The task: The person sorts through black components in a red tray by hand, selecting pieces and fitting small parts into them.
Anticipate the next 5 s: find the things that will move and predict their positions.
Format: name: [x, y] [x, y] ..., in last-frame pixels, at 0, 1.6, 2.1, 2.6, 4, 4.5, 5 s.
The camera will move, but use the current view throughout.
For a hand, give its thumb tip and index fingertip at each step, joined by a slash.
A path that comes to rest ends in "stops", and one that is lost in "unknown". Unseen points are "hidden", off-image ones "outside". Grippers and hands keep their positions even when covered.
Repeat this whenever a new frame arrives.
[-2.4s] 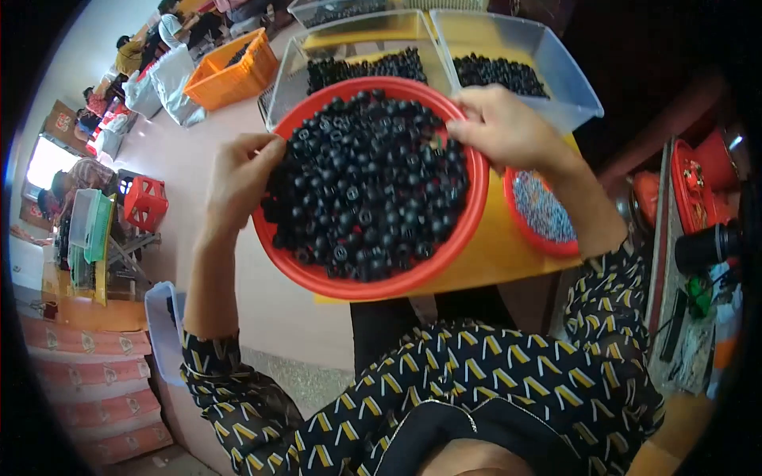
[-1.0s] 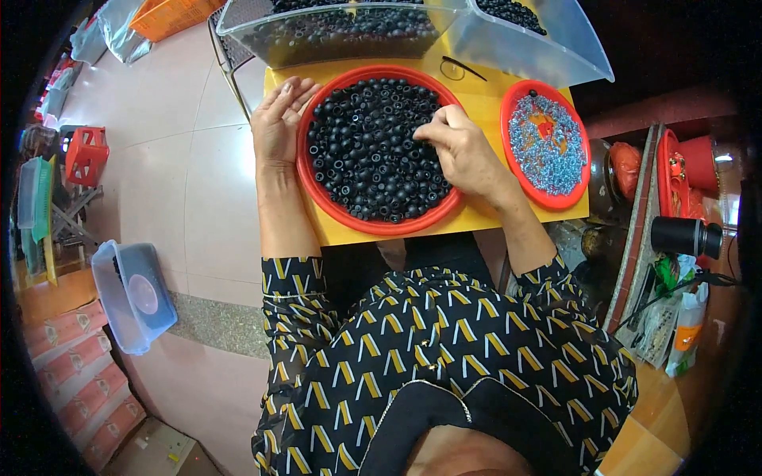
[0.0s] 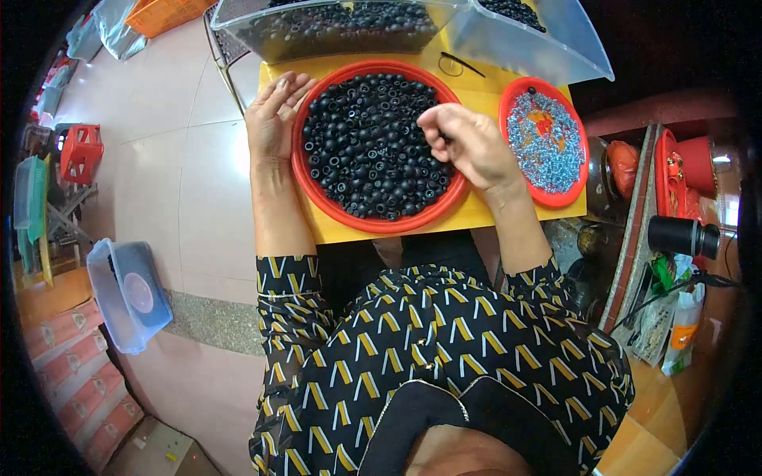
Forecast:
right hand: [444, 118]/[423, 123] [398, 162]/[393, 153] [517, 14]/[519, 1] [434, 121]/[430, 113] [448, 160]/[453, 157] [531, 15]/[536, 9] [462, 149]/[460, 140]

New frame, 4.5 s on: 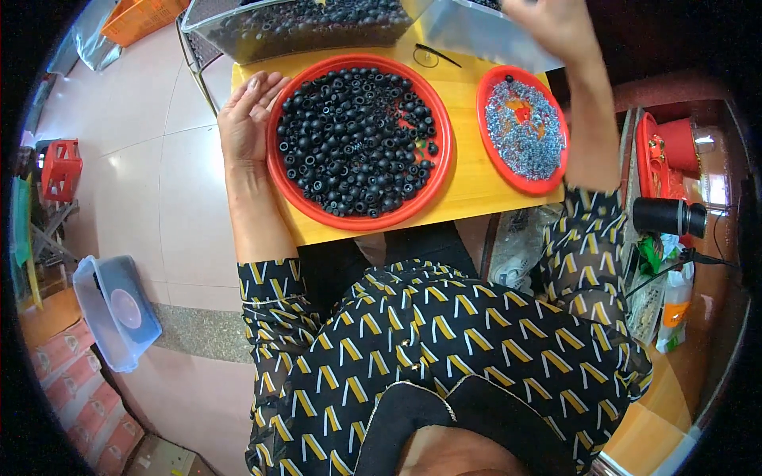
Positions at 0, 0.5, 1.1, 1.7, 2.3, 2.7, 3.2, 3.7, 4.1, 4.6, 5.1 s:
right hand: [500, 1]/outside [435, 140]/[433, 131] [430, 178]/[424, 171] [461, 101]/[459, 91] [426, 169]/[430, 161] [416, 167]/[422, 161] [439, 147]/[435, 140] [439, 120]/[441, 110] [461, 43]/[461, 24] [409, 171]/[404, 163] [408, 169]/[403, 161]

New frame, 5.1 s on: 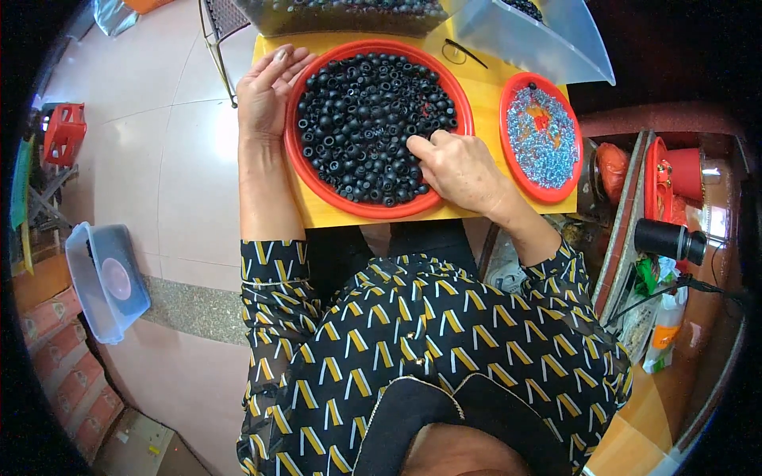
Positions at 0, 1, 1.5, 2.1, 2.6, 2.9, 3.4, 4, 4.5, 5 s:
right hand: [428, 161]/[425, 153] [464, 143]/[461, 134] [444, 148]/[438, 141] [437, 135]/[445, 130] [478, 99]/[475, 74] [428, 172]/[427, 160] [404, 192]/[396, 177] [534, 25]/[539, 13] [405, 209]/[393, 205] [445, 161]/[431, 153]

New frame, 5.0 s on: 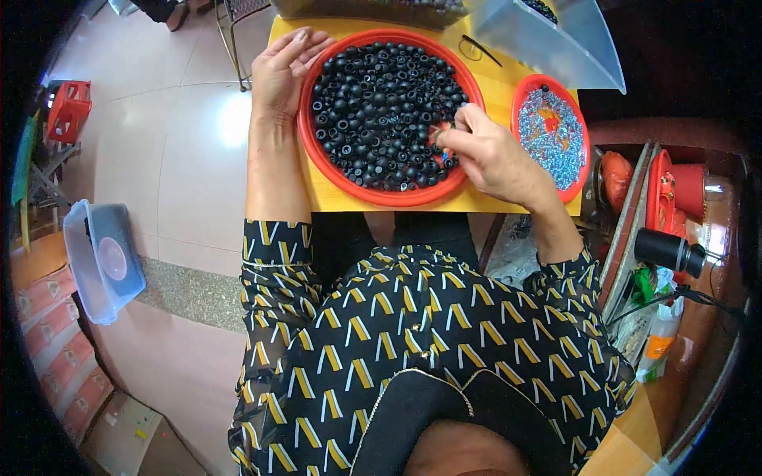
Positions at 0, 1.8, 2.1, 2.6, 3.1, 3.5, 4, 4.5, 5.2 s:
right hand: [457, 155]/[444, 146] [467, 138]/[459, 132] [459, 163]/[457, 155] [470, 149]/[467, 142] [496, 68]/[481, 50] [414, 164]/[412, 161] [427, 154]/[422, 143] [403, 165]/[402, 163] [558, 29]/[560, 21]

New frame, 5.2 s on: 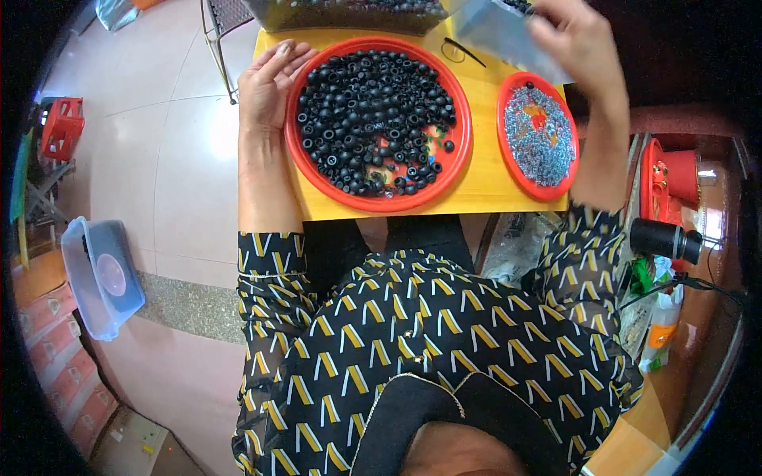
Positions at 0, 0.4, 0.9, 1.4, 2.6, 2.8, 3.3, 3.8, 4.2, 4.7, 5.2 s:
right hand: [538, 25]/[541, 16] [424, 150]/[417, 144] [426, 173]/[419, 167] [411, 163]/[396, 151] [419, 118]/[402, 93] [420, 155]/[399, 133] [420, 147]/[415, 140] [450, 135]/[438, 122] [439, 143]/[432, 132] [483, 67]/[476, 51] [419, 155]/[414, 142]

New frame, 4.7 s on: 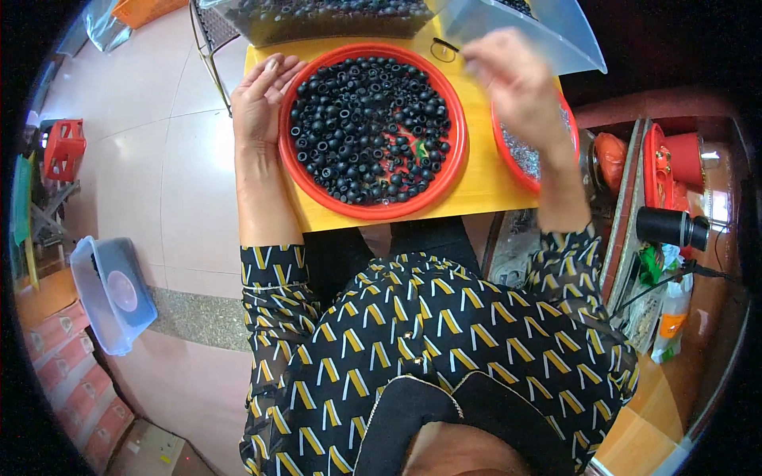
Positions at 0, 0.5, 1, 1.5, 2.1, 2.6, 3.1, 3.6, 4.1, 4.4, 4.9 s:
right hand: [478, 67]/[470, 51] [418, 159]/[413, 147] [445, 146]/[443, 138] [426, 143]/[422, 132] [541, 13]/outside [440, 149]/[426, 143] [429, 155]/[427, 152] [420, 156]/[414, 146] [415, 162]/[404, 150] [414, 161]/[406, 151] [509, 29]/[504, 13]

